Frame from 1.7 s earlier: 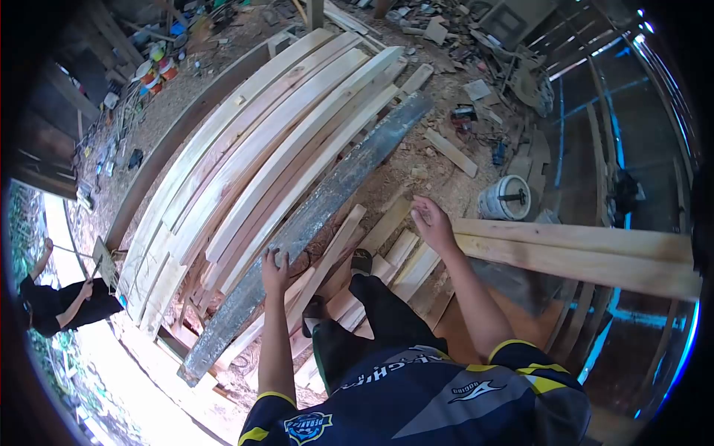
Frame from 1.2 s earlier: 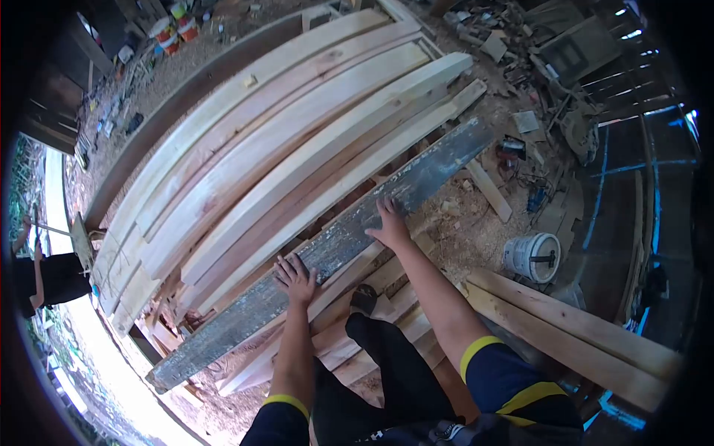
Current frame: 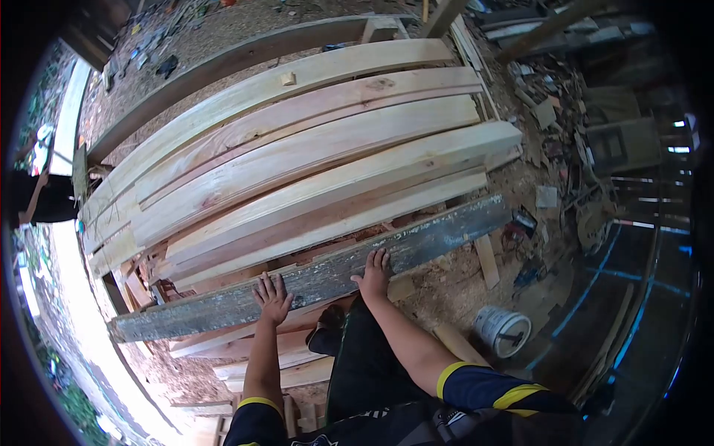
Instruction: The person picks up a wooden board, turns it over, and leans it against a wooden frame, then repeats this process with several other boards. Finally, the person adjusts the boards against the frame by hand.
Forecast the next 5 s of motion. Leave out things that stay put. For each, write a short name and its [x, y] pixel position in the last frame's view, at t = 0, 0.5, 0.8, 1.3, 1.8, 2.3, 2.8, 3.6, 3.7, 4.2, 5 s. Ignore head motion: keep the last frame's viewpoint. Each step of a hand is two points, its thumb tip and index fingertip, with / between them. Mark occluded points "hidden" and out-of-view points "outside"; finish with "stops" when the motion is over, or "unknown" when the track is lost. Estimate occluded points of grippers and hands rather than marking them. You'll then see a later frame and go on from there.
pale rebated wooden board: [340, 178] [340, 178] [340, 178] [353, 182] [354, 184] [352, 195] [352, 195] [336, 196] [336, 195] [365, 250] [329, 304]
left hand: [293, 295]/[277, 275] [293, 293]/[277, 274] [315, 266]/[290, 246] [346, 200]/[333, 164] [334, 198]/[331, 163] [337, 199]/[338, 177] [341, 203]/[335, 178] [289, 200]/[291, 218] [289, 200]/[292, 216] [361, 263]/[347, 272] [392, 373]/[371, 374]
right hand: [352, 278]/[374, 250] [385, 238]/[393, 215] [397, 188]/[397, 154] [394, 181]/[386, 148] [396, 176]/[386, 147] [401, 193]/[395, 161] [388, 195]/[371, 160] [379, 201]/[368, 160] [382, 202]/[370, 160] [453, 244]/[431, 200] [454, 276]/[451, 256]

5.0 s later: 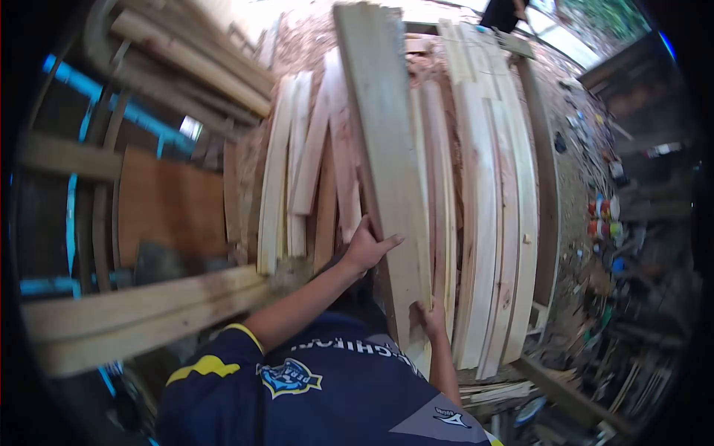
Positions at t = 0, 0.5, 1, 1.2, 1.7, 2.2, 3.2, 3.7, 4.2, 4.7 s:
pale rebated wooden board: [398, 212] [336, 181] [236, 115] [193, 91] [134, 59] [121, 69] [120, 75] [132, 98] [138, 106] [132, 79]
left hand: [400, 237]/[383, 221] [309, 213]/[314, 201] [205, 147]/[213, 137] [164, 124]/[173, 114] [111, 90]/[118, 84] [110, 73]/[108, 77] [133, 63]/[122, 76] [157, 79]/[151, 90] [166, 82]/[160, 94] [174, 88]/[165, 97]
right hand: [415, 304]/[414, 309] [392, 285]/[398, 287] [301, 215]/[321, 208] [244, 176]/[269, 169] [174, 117]/[202, 109] [168, 87]/[189, 75] [147, 60]/[152, 68] [170, 80]/[173, 86] [188, 91]/[188, 91] [120, 47]/[120, 58]

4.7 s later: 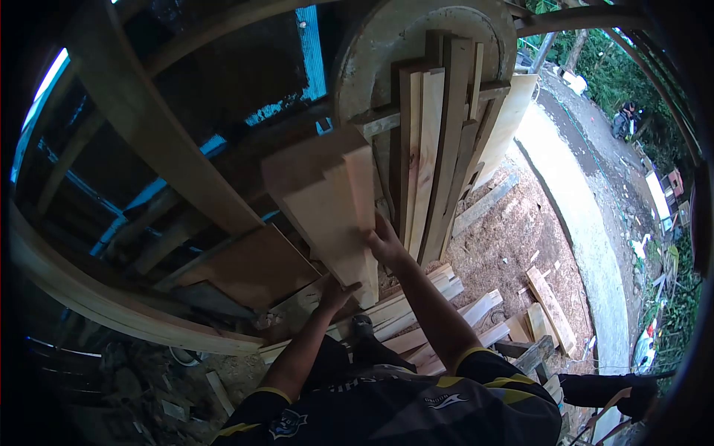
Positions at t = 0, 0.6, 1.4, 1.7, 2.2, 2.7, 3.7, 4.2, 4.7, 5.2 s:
pale rebated wooden board: [340, 229] [321, 254] [386, 207] [381, 221] [385, 240] [408, 222] [407, 228] [377, 247] [378, 265] [389, 228]
left hand: [361, 288]/[347, 269] [299, 265]/[289, 248] [364, 186]/[363, 171] [339, 199]/[353, 193] [392, 246]/[351, 208] [420, 241]/[374, 191] [427, 226]/[379, 189] [375, 260]/[343, 232] [370, 293]/[346, 259] [388, 239]/[355, 218]
right hand: [364, 234]/[354, 205] [337, 262]/[337, 239] [399, 241]/[410, 216] [397, 245]/[402, 230] [420, 249]/[395, 211] [425, 251]/[395, 208] [425, 225]/[411, 205] [404, 250]/[387, 228] [400, 271]/[389, 252] [415, 237]/[403, 208]

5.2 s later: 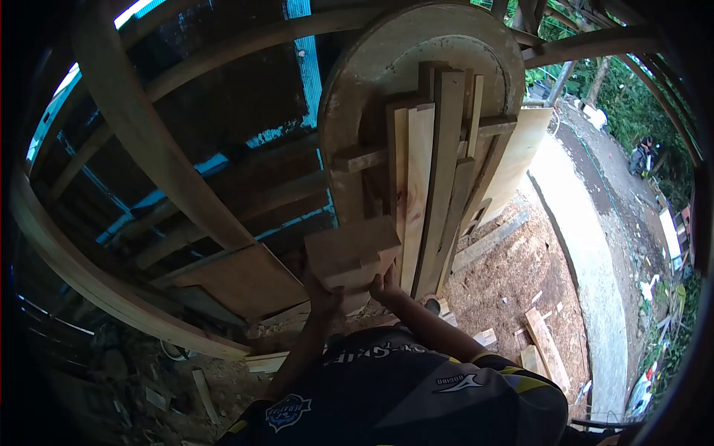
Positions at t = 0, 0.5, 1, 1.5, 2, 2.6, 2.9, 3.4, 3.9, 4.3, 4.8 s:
pale rebated wooden board: [354, 268] [371, 202] [394, 209] [389, 208] [389, 208] [390, 194] [391, 194] [395, 187] [390, 188] stops
left hand: [343, 280]/[321, 254] [350, 202]/[330, 193] [388, 218]/[364, 197] [377, 203]/[362, 192] [375, 203]/[361, 192] [369, 173]/[355, 169] [369, 169]/[347, 160] [371, 162]/[358, 163] [361, 174]/[346, 165] [366, 125]/[356, 99] [375, 123]/[368, 110]
right hand: [373, 281]/[371, 250] [389, 191]/[380, 176] [412, 207]/[399, 199] [402, 198]/[396, 191] [397, 198]/[394, 192] [421, 192]/[424, 188] [435, 199]/[438, 195] [435, 202]/[438, 196] [429, 193]/[432, 186] [426, 128]/[420, 110] [411, 121]/[410, 107]

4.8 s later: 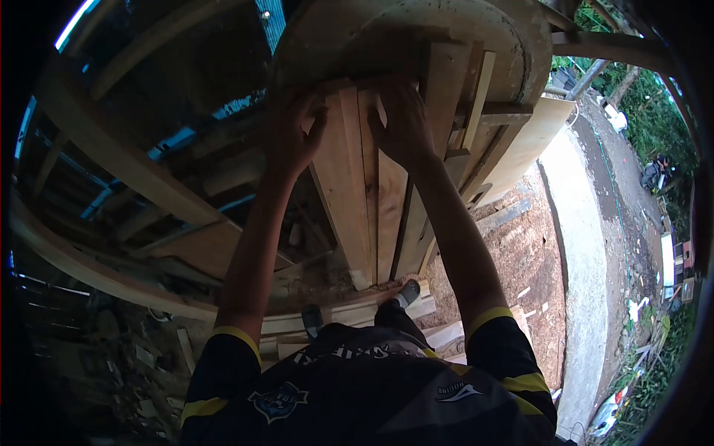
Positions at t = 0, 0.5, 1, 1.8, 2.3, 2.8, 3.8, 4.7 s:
left hand: [324, 110]/[316, 93] [323, 111]/[316, 91] [322, 113]/[312, 89] [202, 318]/[217, 305] [210, 302]/[243, 280] [236, 358]/[256, 342] [204, 429]/[214, 403] outside
right hand: [375, 109]/[375, 89] [369, 105]/[374, 94] [368, 103]/[374, 93] [364, 287]/[365, 280] [344, 311]/[342, 306] [343, 312]/[341, 309] [270, 351]/[267, 348] [197, 425]/[197, 425]

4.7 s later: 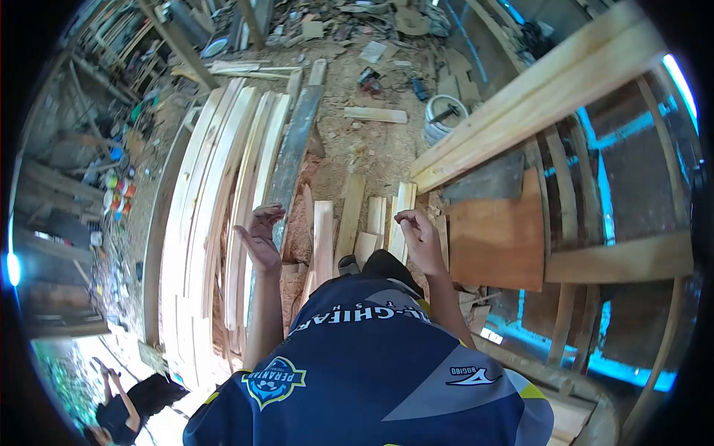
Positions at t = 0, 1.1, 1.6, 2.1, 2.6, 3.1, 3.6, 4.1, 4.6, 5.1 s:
pale rebated wooden board with knot: [248, 173] [248, 173] [248, 173] [248, 173] [248, 173] [248, 173] [242, 185] [243, 191] [247, 183] [256, 169]
left hand: [233, 227]/[276, 212] [279, 85]/[305, 84] [241, 132]/[259, 128] [225, 154]/[233, 155] [230, 170]/[236, 170] [237, 177]/[241, 185] [236, 195]/[246, 207] [238, 199]/[248, 210] [240, 193]/[247, 199] [253, 175]/[259, 182]
right hand: [404, 222]/[401, 219] [368, 65]/[364, 67] [303, 75]/[299, 76] [247, 105]/[238, 102] [231, 138]/[222, 138] [242, 156]/[230, 157] [246, 165]/[233, 169] [247, 167]/[236, 171] [252, 159]/[239, 160] [264, 139]/[250, 140]

